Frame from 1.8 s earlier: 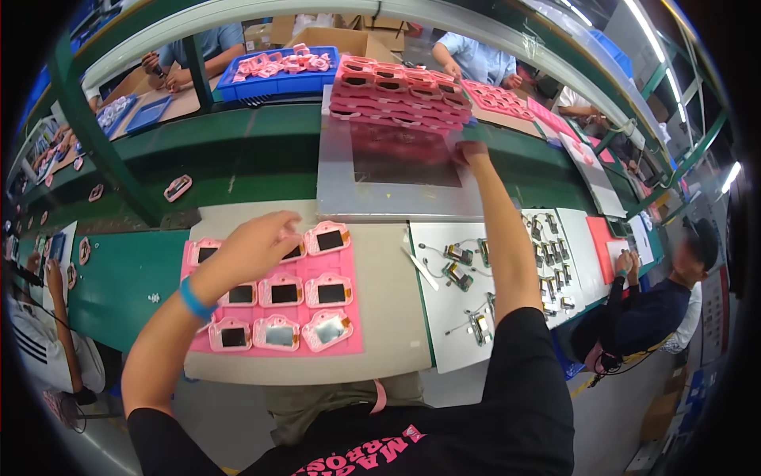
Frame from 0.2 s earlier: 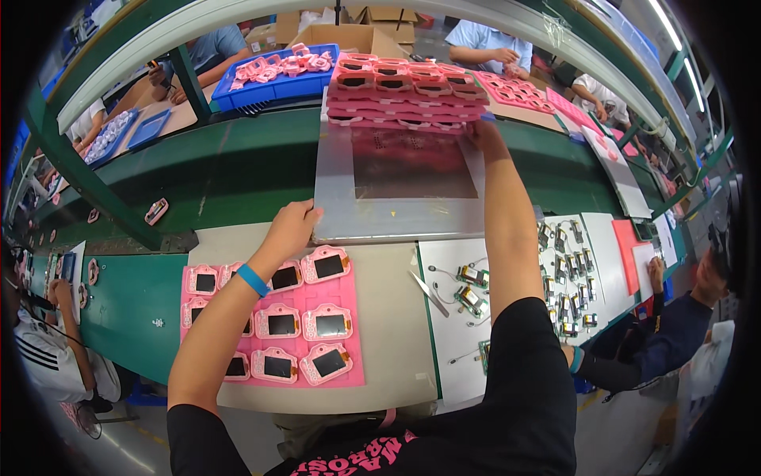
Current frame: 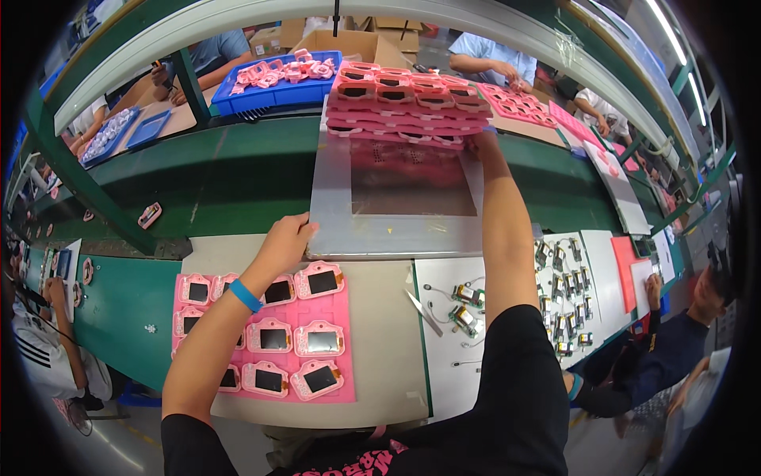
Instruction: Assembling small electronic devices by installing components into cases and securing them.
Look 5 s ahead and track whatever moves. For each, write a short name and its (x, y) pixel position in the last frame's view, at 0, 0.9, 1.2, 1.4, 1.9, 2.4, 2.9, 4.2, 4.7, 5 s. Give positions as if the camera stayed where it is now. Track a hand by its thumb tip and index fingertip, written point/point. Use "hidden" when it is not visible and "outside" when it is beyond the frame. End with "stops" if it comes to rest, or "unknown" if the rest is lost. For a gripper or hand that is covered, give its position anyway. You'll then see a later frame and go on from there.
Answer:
stack of pink foam trays with cases: (408, 105) (407, 146) (407, 146) (408, 144) (356, 147) (357, 144) (358, 147) (393, 276) stops
metal tweezers: (423, 312) (423, 312) (423, 312) (423, 312) (423, 312) (423, 312) (423, 312) (414, 293) (479, 312) (462, 361)
green circuit board with battery: (462, 403) (462, 403) (462, 403) (462, 403) (462, 403) (462, 403) (462, 403) (462, 403) (462, 403) (448, 374)
left hand: (312, 224)/(312, 231) (312, 217)/(313, 224) (316, 218)/(316, 219) (315, 213)/(311, 196) (313, 218)/(304, 198) (314, 216)/(311, 200) (309, 221)/(310, 209) (310, 366)/(312, 337) (324, 378)/(324, 362) (331, 401)/(335, 390)
right hand: (445, 130)/(441, 137) (401, 241)/(398, 258) (484, 183)/(479, 188) (472, 188)/(465, 187) (432, 182)/(424, 187) (445, 128)/(440, 129) (441, 120)/(438, 123) (431, 289)/(438, 286) (465, 302)/(459, 302) (461, 356)/(460, 345)

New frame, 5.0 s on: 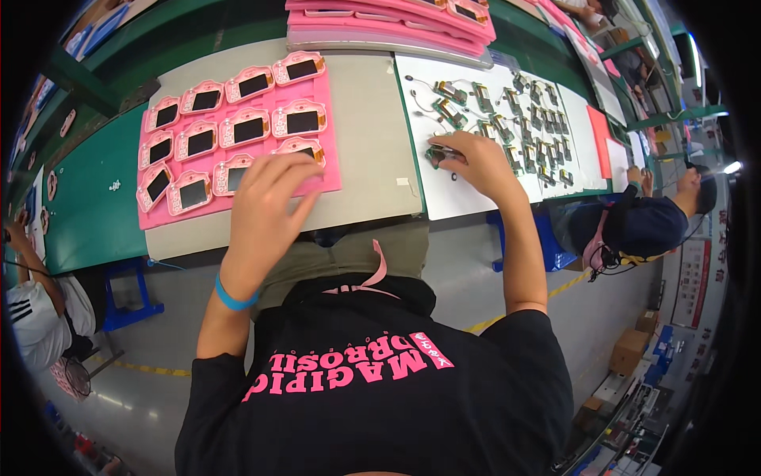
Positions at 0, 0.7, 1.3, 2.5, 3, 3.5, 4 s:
metal tweezers: (449, 151) (408, 171) (365, 192) (330, 196) (330, 198) (329, 198) (326, 193)
green circuit board with battery: (439, 155) (327, 215) (293, 187) (292, 141) (291, 140) (291, 139) (280, 140)
left hand: (313, 195)/(317, 177) (334, 216)/(339, 206) (314, 194)/(310, 198) (308, 154)/(295, 144) (305, 156)/(293, 145) (305, 157)/(293, 146) (291, 159)/(285, 152)
right hand: (445, 157)/(443, 145) (365, 215)/(354, 203) (370, 193)/(348, 200) (329, 187)/(321, 206) (329, 188)/(320, 207) stops

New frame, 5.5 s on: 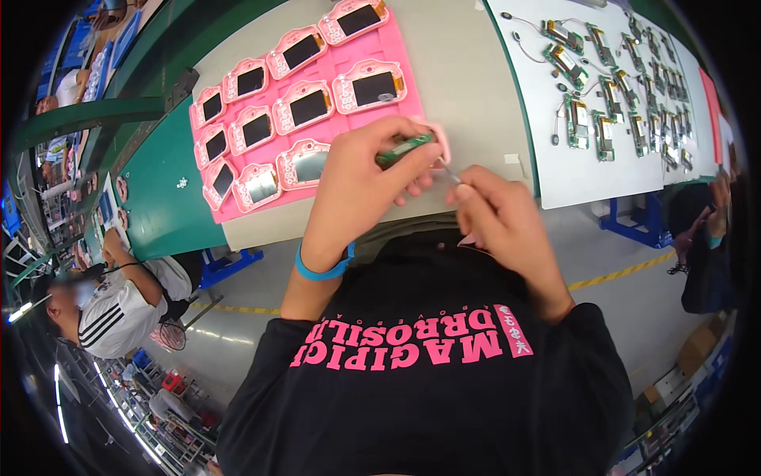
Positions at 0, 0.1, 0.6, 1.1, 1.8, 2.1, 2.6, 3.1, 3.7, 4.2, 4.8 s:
metal tweezers: (455, 178) (487, 172) (439, 144) (454, 117) (495, 132) (470, 105) (488, 112) (462, 111) (483, 121) (602, 146) (551, 178)
green circuit board with battery: (404, 149) (412, 149) (401, 157) (366, 160) (158, 61) hidden hidden hidden hidden hidden hidden
pink case with screen: (426, 143) (432, 144) (415, 148) (382, 153) (153, 84) stops
green circuit board with battery: (577, 123) (577, 123) (577, 123) (577, 123) (577, 123) (577, 123) (577, 123) (577, 123) (577, 123) (577, 123) (530, 138)
left hand: (426, 151)/(425, 141) (435, 145)/(435, 133) (390, 166)/(382, 120) (412, 165)/(398, 106) (240, 70)/(254, 10) (353, 409)/outside (386, 446)/outside outside outside (370, 334)/(394, 305) (502, 221)/(511, 161)
right hand: (465, 198)/(454, 201) (482, 196)/(471, 194) (451, 159)/(443, 137) (442, 148)/(454, 132) (472, 136)/(478, 138) (460, 119)/(469, 121) (460, 132)/(468, 128) (466, 122)/(474, 121) (458, 136)/(464, 133) (582, 145)/(590, 140) (540, 181)/(541, 160)

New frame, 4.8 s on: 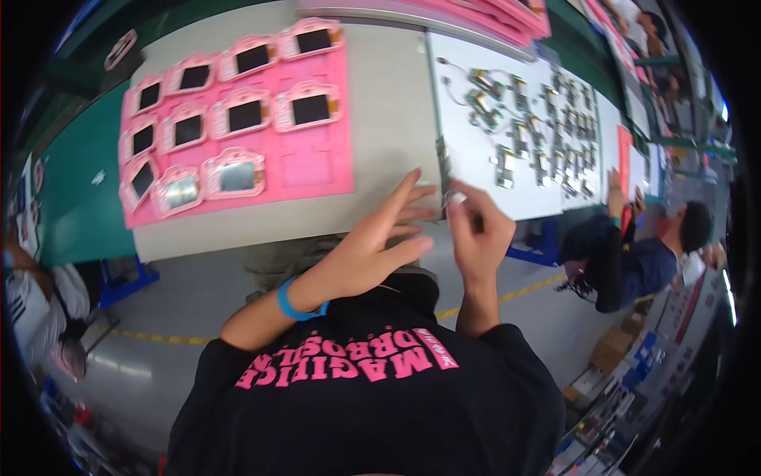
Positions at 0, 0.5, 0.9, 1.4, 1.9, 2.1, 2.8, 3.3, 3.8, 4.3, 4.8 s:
metal tweezers: (459, 202) (347, 249) (344, 242) (311, 237) (273, 194) (325, 210) (351, 207) (331, 229) (323, 209) (318, 213) (318, 214)
green circuit board with battery: (445, 167) (324, 252) (312, 257) (297, 269) (240, 257) (236, 255) (307, 162) (291, 162) (275, 189) (277, 197) (278, 197)
pink case with screen: (234, 175) (234, 175) (234, 175) (234, 175) (242, 175) (288, 179) (298, 187) stops
left hand: (415, 238)/(426, 186) (347, 260)/(358, 216) (338, 269)/(349, 253) (322, 278)/(323, 268) (270, 261)/(278, 261) (266, 257)/(270, 261) (323, 174)/(312, 158) (310, 178)/(294, 152) (290, 189)/(283, 171) (284, 205)/(289, 187) (287, 206)/(290, 194)
right hand: (448, 204)/(451, 187) (352, 236)/(336, 217) (327, 247)/(317, 234) (309, 253)/(302, 242) (291, 197)/(272, 181) (332, 211)/(311, 190) (364, 213)/(345, 219) (331, 216)/(317, 226) (330, 224)/(323, 231) (330, 231)/(333, 228) (327, 238)/(332, 228)

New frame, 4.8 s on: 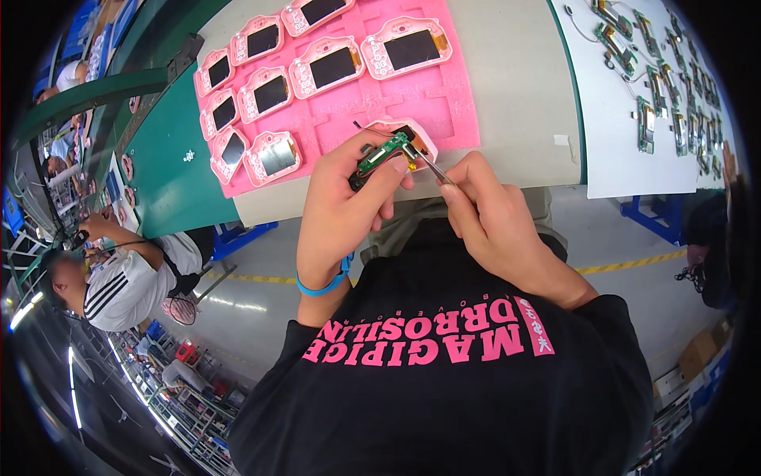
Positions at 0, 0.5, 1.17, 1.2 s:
metal tweezers: (435, 171) (435, 174) (476, 163) (488, 154)
green circuit board with battery: (383, 157) (383, 160) (406, 141) (404, 139)
pink case with screen: (408, 140) (408, 140) (435, 131) (436, 129)
left hand: (397, 165)/(400, 149) (397, 166)/(401, 151) (418, 143)/(423, 131) (414, 140)/(420, 124)
right hand: (446, 199)/(452, 188) (451, 194)/(456, 192) (478, 192)/(478, 182) (489, 184)/(487, 172)

